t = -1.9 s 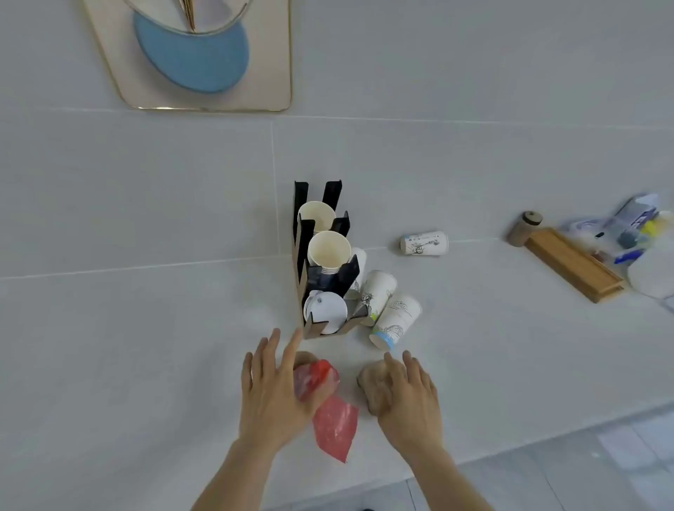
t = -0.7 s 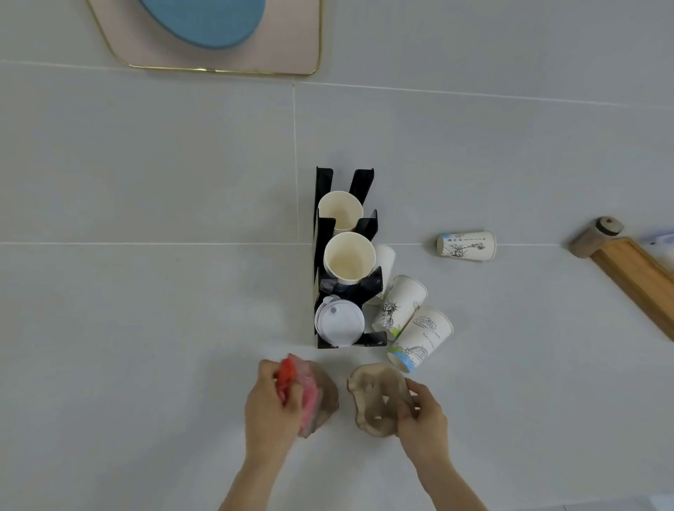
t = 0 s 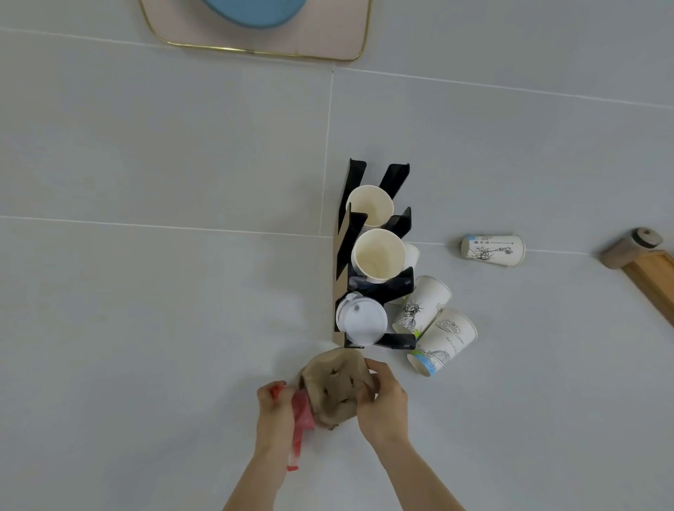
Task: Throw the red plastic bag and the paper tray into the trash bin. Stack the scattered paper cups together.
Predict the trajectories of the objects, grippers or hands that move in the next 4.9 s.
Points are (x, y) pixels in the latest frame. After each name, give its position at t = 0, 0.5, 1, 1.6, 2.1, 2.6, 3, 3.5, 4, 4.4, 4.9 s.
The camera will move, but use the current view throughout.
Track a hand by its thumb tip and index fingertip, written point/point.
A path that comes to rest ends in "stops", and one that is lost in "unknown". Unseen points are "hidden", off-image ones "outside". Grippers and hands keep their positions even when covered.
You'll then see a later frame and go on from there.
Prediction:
red plastic bag: (299, 419) (283, 408) (136, 503) outside outside hidden hidden hidden hidden hidden hidden
brown pulp paper tray: (337, 384) (318, 411) (196, 482) outside outside hidden hidden hidden hidden hidden hidden
darker brown pulp paper tray: (325, 409) (319, 419) (173, 509) outside hidden hidden hidden hidden hidden hidden hidden
white paper cup with blue base: (442, 342) (442, 342) (442, 342) (442, 342) (442, 342) (442, 342) (442, 342) (442, 342) (442, 342) (444, 353) (423, 359)
left hand: (290, 390)/(287, 387) (301, 418)/(277, 400) (164, 479)/(141, 484) outside outside outside outside/(32, 467) (353, 417)/(332, 366) (481, 379)/(451, 332) (469, 376)/(437, 323) (459, 386)/(431, 342)
right hand: (362, 390)/(356, 367) (343, 395)/(336, 384) (218, 448)/(215, 444) outside outside outside (119, 498)/(121, 433) (387, 418)/(393, 377) (489, 357)/(497, 336) (479, 326)/(481, 350) (446, 303)/(450, 289)

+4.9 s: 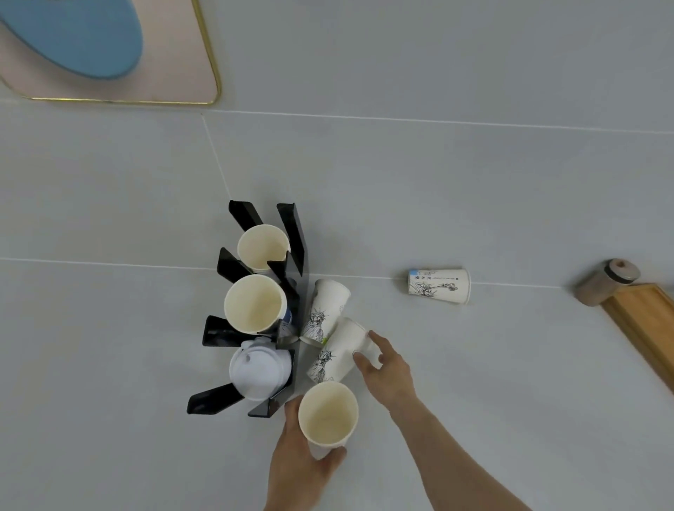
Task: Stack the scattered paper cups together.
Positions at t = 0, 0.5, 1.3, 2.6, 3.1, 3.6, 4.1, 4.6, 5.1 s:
white paper cup with blue base: (327, 416) (335, 419) (337, 422) (337, 391) (336, 394) (345, 389) (351, 373) (350, 373) (357, 386)
white paper cup with green mark: (339, 351) (338, 360) (343, 407) (339, 383) (338, 383) hidden hidden hidden hidden
white paper cup with black drawing: (325, 311) (325, 311) (325, 311) (322, 334) (350, 358) (350, 372) (358, 355) (358, 354) hidden
white paper cup with blue band and drawing: (439, 284) (439, 284) (439, 284) (439, 284) (439, 284) (439, 284) (439, 284) (414, 302) (360, 370)
left hand: (346, 456)/(318, 401) (350, 452)/(322, 399) (365, 445)/(318, 379) (361, 414)/(322, 360) (365, 406)/(327, 356) (374, 401)/(334, 343) (375, 385)/(343, 330) (376, 381)/(343, 328) (384, 408)/(345, 340)
right hand: (354, 352)/(368, 333) (365, 352)/(368, 367) (344, 429)/(360, 378) (326, 312)/(338, 321) (348, 376)/(367, 317) (367, 363)/(371, 333) (457, 290)/(472, 291) (436, 281)/(443, 297) (358, 396)/(377, 335)

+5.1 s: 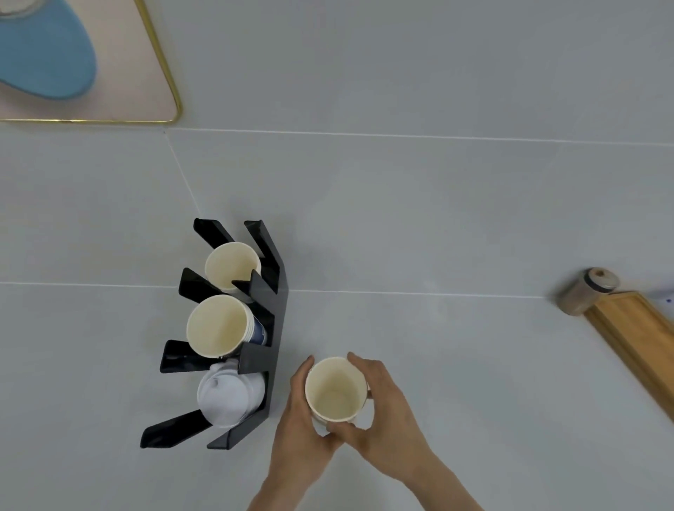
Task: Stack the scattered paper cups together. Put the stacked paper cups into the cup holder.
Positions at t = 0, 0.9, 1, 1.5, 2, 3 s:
white paper cup with blue base: (331, 409) (336, 419) (345, 414) (248, 240) (196, 263) hidden
white paper cup with blue band and drawing: (336, 391) (346, 396) (353, 378) (257, 191) (199, 234) (222, 260)
left hand: (356, 433)/(316, 361) (354, 439)/(329, 385) (360, 418)/(335, 361) (214, 171)/(223, 167) (164, 233)/(174, 221) (199, 269)/(198, 250)
right hand: (325, 422)/(347, 355) (337, 428)/(360, 377) (345, 402)/(367, 356) (237, 171)/(280, 154) (224, 225)/(210, 216) (224, 265)/(249, 252)

